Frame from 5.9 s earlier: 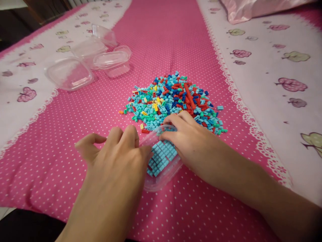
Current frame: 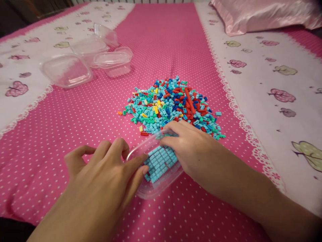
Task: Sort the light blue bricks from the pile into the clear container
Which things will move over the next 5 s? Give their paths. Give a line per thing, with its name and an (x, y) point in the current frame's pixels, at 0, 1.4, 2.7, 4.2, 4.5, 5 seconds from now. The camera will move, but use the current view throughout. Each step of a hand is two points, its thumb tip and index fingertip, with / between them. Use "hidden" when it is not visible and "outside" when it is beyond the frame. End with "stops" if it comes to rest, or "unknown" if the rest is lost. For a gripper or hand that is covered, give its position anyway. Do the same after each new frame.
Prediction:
small light blue brick: hidden hidden (187, 130) (161, 145) hidden hidden
left hand: (139, 167)/(148, 161) (146, 164)/(148, 152) (146, 152)/(154, 146) (156, 142)/(160, 146) (156, 143)/(159, 149) (156, 142)/(159, 149)
right hand: (174, 145)/(163, 150) (181, 141)/(167, 147) (193, 132)/(190, 134) (162, 144)/(163, 144) (174, 125)/(171, 119) (176, 131)/(170, 140)

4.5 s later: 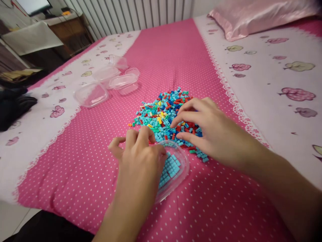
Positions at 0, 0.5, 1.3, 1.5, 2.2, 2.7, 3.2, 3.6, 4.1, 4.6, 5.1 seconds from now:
clear plastic container with light blue bricks: (165, 171) (168, 167) (168, 166) (168, 166) (167, 167) (168, 167) (168, 168) (168, 168) (165, 171) stops
left hand: (161, 150)/(165, 156) (162, 149)/(165, 155) (161, 149)/(165, 155) (161, 150)/(165, 156) (161, 152)/(165, 159) (160, 154)/(168, 157) (163, 156)/(172, 160) (159, 157)/(169, 161) (157, 158)/(169, 161) (159, 153)/(167, 156) (156, 152)/(164, 157)
right hand: (176, 134)/(173, 129) (178, 139)/(174, 147) (182, 144)/(178, 152) (183, 144)/(179, 153) (184, 145)/(177, 152) (184, 146)/(177, 153) (183, 146)/(177, 153) (183, 145)/(174, 151) (187, 133)/(177, 138) (195, 142)/(194, 143) (193, 145)/(190, 148)

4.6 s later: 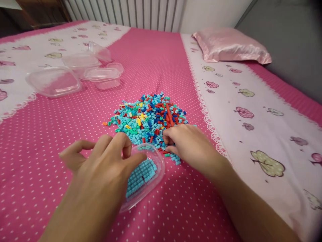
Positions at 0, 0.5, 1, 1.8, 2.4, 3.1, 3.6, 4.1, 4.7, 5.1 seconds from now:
left hand: (134, 158)/(143, 161) (131, 157)/(139, 163) (98, 156)/(118, 160) (151, 147)/(150, 150) (153, 153)/(152, 160) (154, 154)/(149, 158) (152, 154)/(147, 157) (152, 155)/(147, 157) (150, 155)/(145, 158) (147, 157)/(144, 159)
right hand: (171, 147)/(171, 148) (169, 151)/(167, 153) (172, 149)/(167, 155) (162, 157)/(156, 155) (158, 159)/(157, 151) (167, 143)/(166, 149) (165, 145)/(164, 154) (164, 149)/(165, 160) (163, 150)/(164, 162) (162, 147)/(161, 158)

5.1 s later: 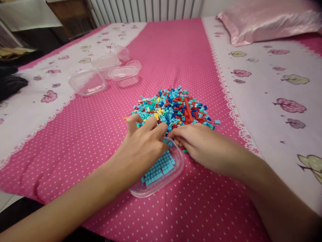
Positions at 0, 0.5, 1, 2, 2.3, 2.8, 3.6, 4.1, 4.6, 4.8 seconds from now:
small light blue brick: hidden hidden hidden hidden hidden hidden (165, 136) (169, 140) (167, 146) hidden
left hand: (163, 149)/(160, 151) (164, 149)/(160, 151) (167, 146)/(162, 149) (164, 141)/(159, 150) (163, 142)/(159, 152) (160, 137)/(151, 148) (166, 131)/(156, 137) (161, 132)/(159, 137) (166, 138)/(159, 142) (169, 142)/(158, 147)
right hand: (179, 140)/(177, 151) (178, 140)/(176, 152) (179, 141)/(179, 153) (180, 140)/(183, 151) (182, 142)/(186, 152) (175, 126)/(170, 132) (168, 136)/(163, 139) (170, 141)/(169, 127) (172, 145)/(169, 129) (177, 135)/(178, 126)

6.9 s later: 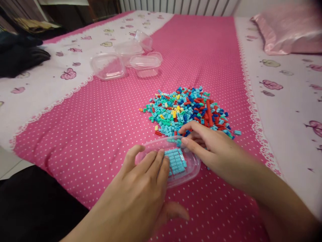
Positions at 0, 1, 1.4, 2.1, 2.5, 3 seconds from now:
clear plastic container with light blue bricks: (169, 162) (155, 169) stops
left hand: (195, 204)/(172, 166) (169, 195)/(150, 161) (168, 191)/(152, 162) (163, 190)/(150, 162) (166, 194)/(151, 162) (167, 191)/(154, 166)
right hand: (180, 138)/(178, 141) (160, 162)/(159, 165) (160, 162)/(154, 157) (161, 161)/(155, 159) (162, 160)/(152, 153) (161, 160)/(153, 153)

